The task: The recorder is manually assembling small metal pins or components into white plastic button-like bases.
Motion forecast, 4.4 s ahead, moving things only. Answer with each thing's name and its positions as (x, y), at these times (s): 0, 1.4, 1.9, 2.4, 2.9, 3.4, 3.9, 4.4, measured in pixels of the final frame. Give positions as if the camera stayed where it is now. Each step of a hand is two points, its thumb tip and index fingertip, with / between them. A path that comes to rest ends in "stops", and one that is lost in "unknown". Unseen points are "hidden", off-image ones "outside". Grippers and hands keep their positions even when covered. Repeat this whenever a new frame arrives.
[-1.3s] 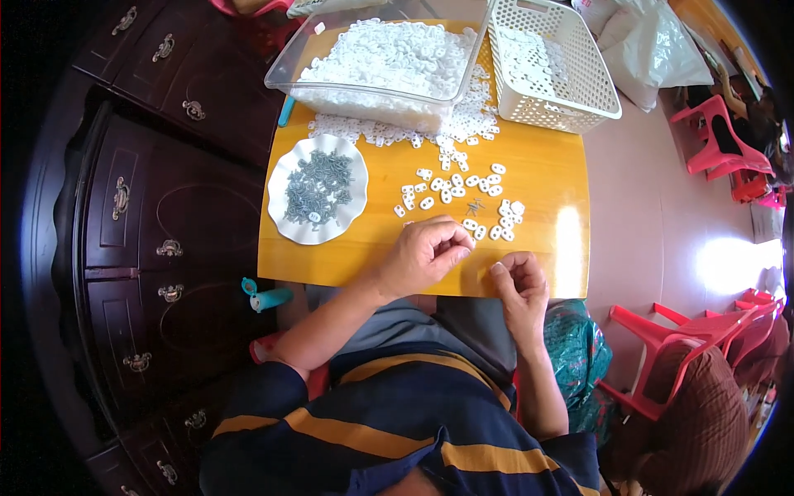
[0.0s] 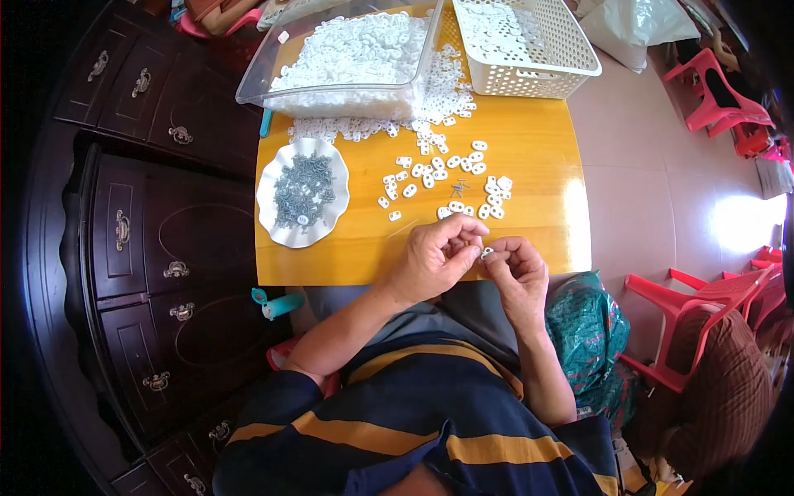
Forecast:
small white plastic insert: (488, 252) (514, 242) (520, 238) (509, 242) (501, 244) (495, 246) (496, 248) (492, 255)
white oval two-hole plastic shell: (468, 211) (474, 208) (480, 220) (488, 235) (488, 238) (492, 246) (496, 246) (492, 253)
tiny metal spring pin: (481, 244) (507, 238) (512, 238) (503, 243) hidden hidden hidden hidden
left hand: (476, 245)/(481, 233) (468, 216)/(471, 199) (472, 212)/(471, 203) (485, 240)/(489, 228) (486, 242)/(490, 229) (489, 247)/(496, 236) (496, 261)/(506, 226) (493, 261)/(499, 240)
right hand: (490, 255)/(490, 248) (523, 246)/(520, 235) (520, 241)/(518, 237) (515, 242)/(512, 239) (505, 247)/(505, 241) (501, 249)/(499, 243) (504, 247)/(496, 245) (505, 249)/(491, 251)

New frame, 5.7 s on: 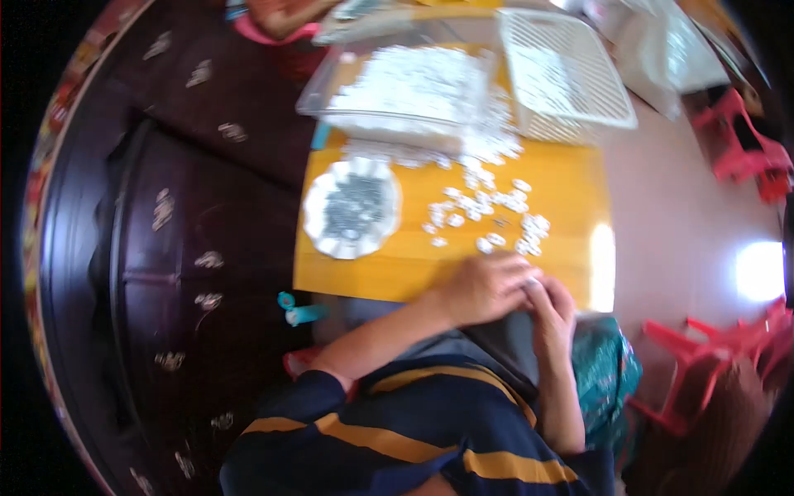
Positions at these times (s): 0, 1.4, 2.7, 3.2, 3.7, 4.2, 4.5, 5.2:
knife with blue handle: (321, 134) (291, 146) (471, 291) (471, 295) (478, 297) (497, 296) (486, 296) (493, 296)
small white plastic insert: (531, 281) (526, 290) (505, 297) (507, 298) (509, 300) (518, 294) stops
white oval two-hole plastic shell: (531, 280) (526, 289) (507, 295) (508, 296) (510, 299) (518, 292) stops
left hand: (529, 295)/(538, 273) (286, 160)/(291, 148) (460, 289)/(455, 286) (464, 298)/(455, 298) (468, 303)/(458, 300) (477, 308)/(473, 303) stops
right hand: (536, 284)/(527, 280) (534, 285)/(523, 279) (506, 297)/(497, 293) (506, 300)/(496, 295) (507, 301)/(497, 296) (515, 295)/(507, 286) stops

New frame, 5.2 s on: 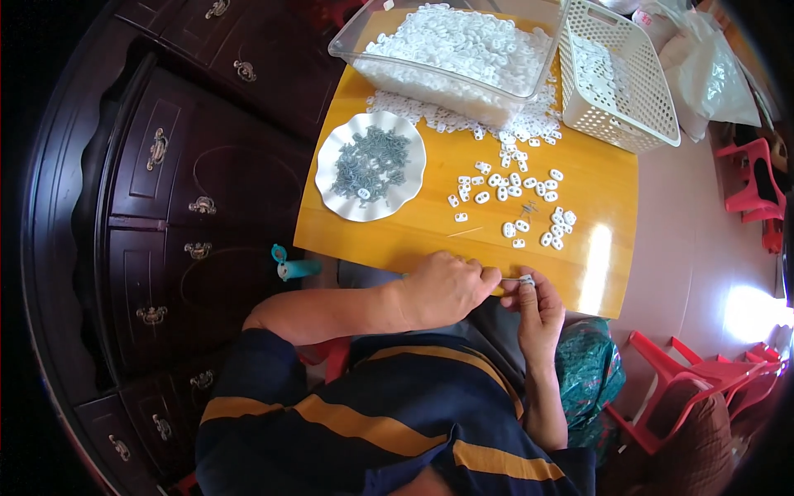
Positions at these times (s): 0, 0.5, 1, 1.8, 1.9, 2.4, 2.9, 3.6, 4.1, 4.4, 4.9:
knife with blue handle: (504, 281) (374, 149) (336, 105) (363, 84) stops
small white plastic insert: (526, 281) (528, 280) (524, 279) (518, 281) (514, 284) (505, 284) (505, 272) (525, 276) (526, 283) (525, 287) (525, 294)
white oval two-hole plastic shell: (527, 279) (529, 277) (525, 278) (521, 279) (517, 282) (517, 284) (542, 277) (539, 264) stops
left hand: (482, 289)/(477, 282) (373, 161)/(374, 158) (346, 89)/(346, 83) (467, 248)/(467, 240) (497, 278)/(496, 268) (500, 285)/(496, 284) (500, 276)/(495, 281) (520, 279)/(513, 282) (519, 285)/(512, 285) (516, 289)/(511, 290) (516, 297)/(513, 301)
right hand: (526, 284)/(519, 270) (529, 283)/(522, 267) (527, 280)/(517, 266) (522, 284)/(518, 278) (518, 286)/(515, 282) (517, 288)/(513, 286) (546, 279)/(547, 278) (533, 286)/(538, 283) (532, 286)/(537, 287) (529, 289)/(531, 293) (536, 296)/(527, 296)

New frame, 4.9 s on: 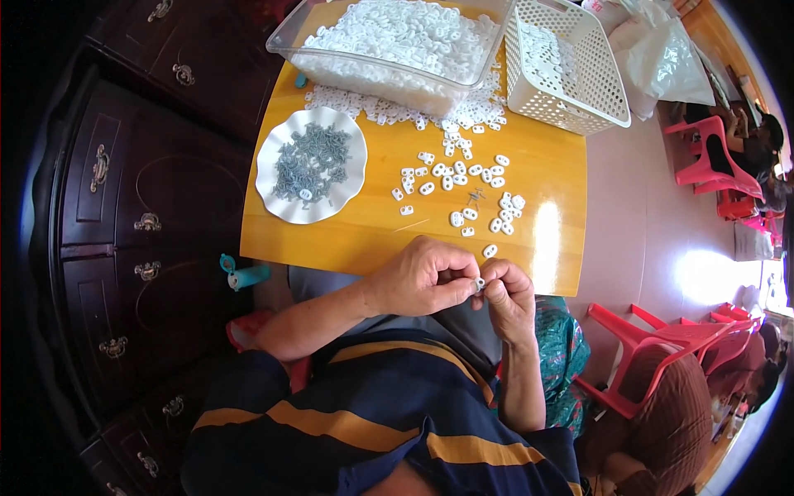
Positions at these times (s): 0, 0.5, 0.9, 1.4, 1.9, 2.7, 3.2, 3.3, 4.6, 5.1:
small white plastic insert: (479, 283) (480, 287) (479, 279) (480, 273) (471, 273) (458, 268) (477, 254) (478, 255) (478, 262) (472, 272)
white oval two-hole plastic shell: (490, 250) (490, 250) (490, 250) (490, 250) (490, 250) (490, 252) (504, 253) (498, 255) (488, 262) (481, 270)
left hand: (471, 286)/(468, 291) (470, 289)/(468, 294) (473, 282)/(471, 290) (469, 278)/(467, 284) (465, 272)/(459, 273) (454, 270)/(447, 274) (472, 260)/(465, 263) (473, 260)/(467, 264) (474, 265)/(466, 269) (468, 280)/(460, 278)
right hand: (491, 283)/(481, 283) (492, 285)/(480, 287) (493, 281)/(481, 278) (492, 273)/(479, 272) (478, 273)/(473, 273) (497, 254)/(500, 246) (505, 257)/(506, 248) (502, 261)/(502, 249) (488, 270)/(491, 263) (482, 277)/(485, 271)

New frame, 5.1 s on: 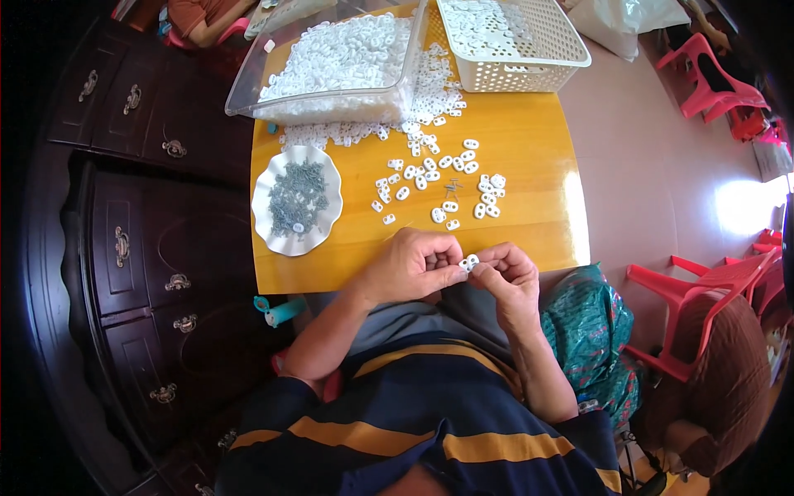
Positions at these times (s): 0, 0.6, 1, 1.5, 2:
white oval two-hole plastic shell: (473, 260) (466, 265) (464, 268) stops
left hand: (463, 273)/(454, 272) (458, 276)/(469, 257) (458, 277)/(464, 259) stops

